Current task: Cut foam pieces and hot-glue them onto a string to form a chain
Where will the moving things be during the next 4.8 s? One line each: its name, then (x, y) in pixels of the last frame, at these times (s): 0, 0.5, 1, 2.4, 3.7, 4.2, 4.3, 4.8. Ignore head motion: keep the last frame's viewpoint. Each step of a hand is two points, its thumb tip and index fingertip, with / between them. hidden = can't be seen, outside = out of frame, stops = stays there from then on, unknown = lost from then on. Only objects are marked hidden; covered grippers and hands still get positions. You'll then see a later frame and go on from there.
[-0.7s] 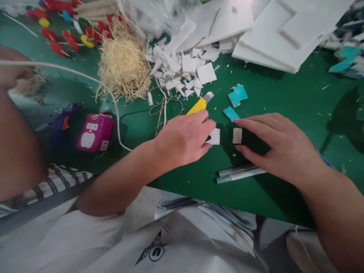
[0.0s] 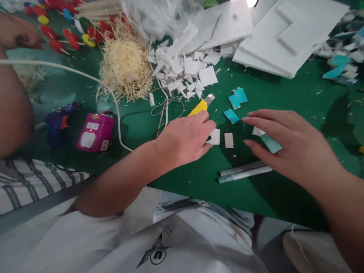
small rectangular foam piece with blue backing: (231, 116) (231, 116) (231, 116) (231, 116) (245, 133) (240, 139) stops
narrow rectangular foam piece with blue backing: (234, 102) (235, 101) (243, 115) (249, 112) stops
right hand: (248, 139)/(238, 121) (238, 107)/(221, 95) (244, 118)/(229, 109) (239, 103)/(231, 82) (247, 137)/(233, 126) (235, 141)/(222, 128) (232, 140)/(219, 127) (236, 141)/(224, 128)

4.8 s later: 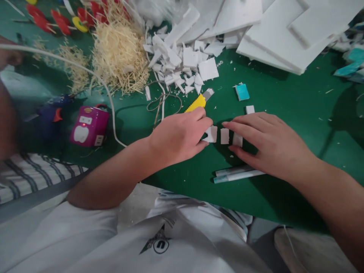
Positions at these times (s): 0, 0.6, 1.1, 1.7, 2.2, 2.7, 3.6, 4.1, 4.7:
narrow rectangular foam piece with blue backing: (250, 110) (250, 110) (250, 110) (261, 110) (245, 135) stops
square foam piece with blue backing: (242, 92) (242, 92) (242, 92) (242, 92) (242, 92) (242, 92) (252, 112) (250, 113) (257, 136)
right hand: (234, 142)/(223, 127) (237, 142)/(226, 129) (245, 119)/(242, 103) (260, 115)/(259, 99) (253, 134)/(244, 121) (256, 113)/(254, 90) (251, 113)/(240, 102) (249, 118)/(241, 102) (259, 140)/(245, 127)

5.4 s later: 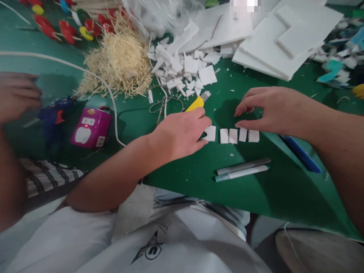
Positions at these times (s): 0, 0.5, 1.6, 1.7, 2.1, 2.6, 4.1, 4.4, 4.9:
thin twine string: (165, 106) (165, 106) (165, 106) (165, 106) (168, 107) (171, 109) (230, 159) (224, 170) (199, 143)
left hand: (202, 138)/(202, 128) (203, 138)/(202, 128) (202, 139)/(202, 129) (202, 138)/(202, 129) (190, 113)/(190, 108) (163, 98)/(159, 105) (237, 158)/(226, 161) (230, 173)/(220, 170) (235, 203)/(224, 205)
right hand: (237, 123)/(237, 119) (239, 137)/(241, 140) (244, 79)/(237, 79) (235, 83)/(230, 82) (253, 89)/(249, 74) (276, 108)/(273, 89) (270, 167)/(270, 170) (270, 156)/(272, 159) (266, 123)/(259, 116)

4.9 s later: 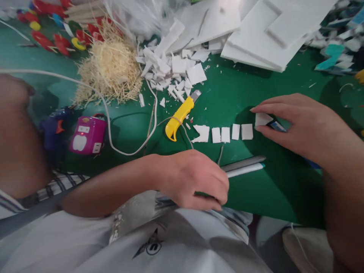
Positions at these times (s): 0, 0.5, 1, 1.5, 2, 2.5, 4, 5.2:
triangular white foam piece: (262, 120) (268, 129) (268, 127) (260, 141) (262, 138) (258, 134) stops
thin twine string: (191, 144) (186, 136) (209, 158) stops
left hand: (223, 205)/(213, 207) (219, 214)/(189, 187) (208, 139)/(216, 123) (202, 139)/(213, 123) (209, 140)/(216, 121) (207, 142)/(215, 120) (212, 136)/(223, 121) (205, 134)/(213, 115)
right hand: (257, 120)/(251, 112) (257, 129)/(247, 121) (265, 129)/(254, 119) (254, 136)/(249, 123) (257, 138)/(248, 126) (250, 136)/(238, 121) (240, 135)/(232, 119) (237, 135)/(230, 116)

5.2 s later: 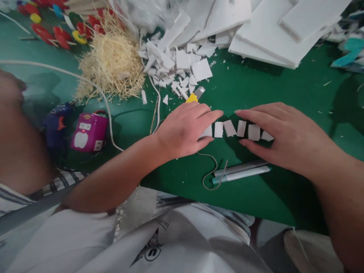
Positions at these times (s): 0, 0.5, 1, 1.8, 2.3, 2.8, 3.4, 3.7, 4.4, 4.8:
triangular white foam piece: (266, 136) (266, 136) (266, 136) (266, 136) (266, 136) (270, 131) (268, 125) (268, 127) (271, 128) (267, 130)
left hand: (209, 134)/(218, 114) (208, 132)/(218, 115) (209, 132)/(222, 117) (218, 137)/(228, 115) (226, 144)/(222, 134) (227, 152)/(221, 147) (204, 132)/(217, 112) (205, 130)/(217, 113) (210, 137)/(214, 131) (216, 134)/(226, 117)
right hand: (244, 136)/(236, 115) (254, 132)/(241, 116) (243, 132)/(233, 118) (240, 131)/(228, 118) (263, 119)/(261, 113) (267, 131)/(270, 124) (258, 132)/(255, 118) (262, 130)/(255, 119) (259, 129)/(255, 118) (246, 132)/(233, 107)

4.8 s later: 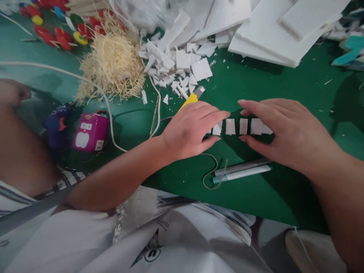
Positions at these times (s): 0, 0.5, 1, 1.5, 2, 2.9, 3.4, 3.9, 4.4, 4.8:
thin twine string: (214, 158) (214, 158) (214, 158) (220, 175) (223, 167) (242, 118) (242, 140) (235, 119) stops
left hand: (216, 133)/(226, 116) (218, 130)/(227, 114) (216, 129)/(224, 114) (221, 182)/(206, 178) (224, 169)/(212, 170) (218, 121)/(220, 133) (229, 140)/(233, 146) (216, 120)/(218, 123) (209, 118)/(215, 113) (202, 118)/(214, 123)
right hand: (246, 131)/(233, 107) (249, 129)/(239, 109) (268, 129)/(260, 109) (247, 150)/(241, 149) (231, 160)/(230, 162) (289, 116)/(289, 112) (234, 161)/(226, 137) (263, 123)/(262, 122) (275, 119)/(269, 111) (285, 123)/(277, 125)

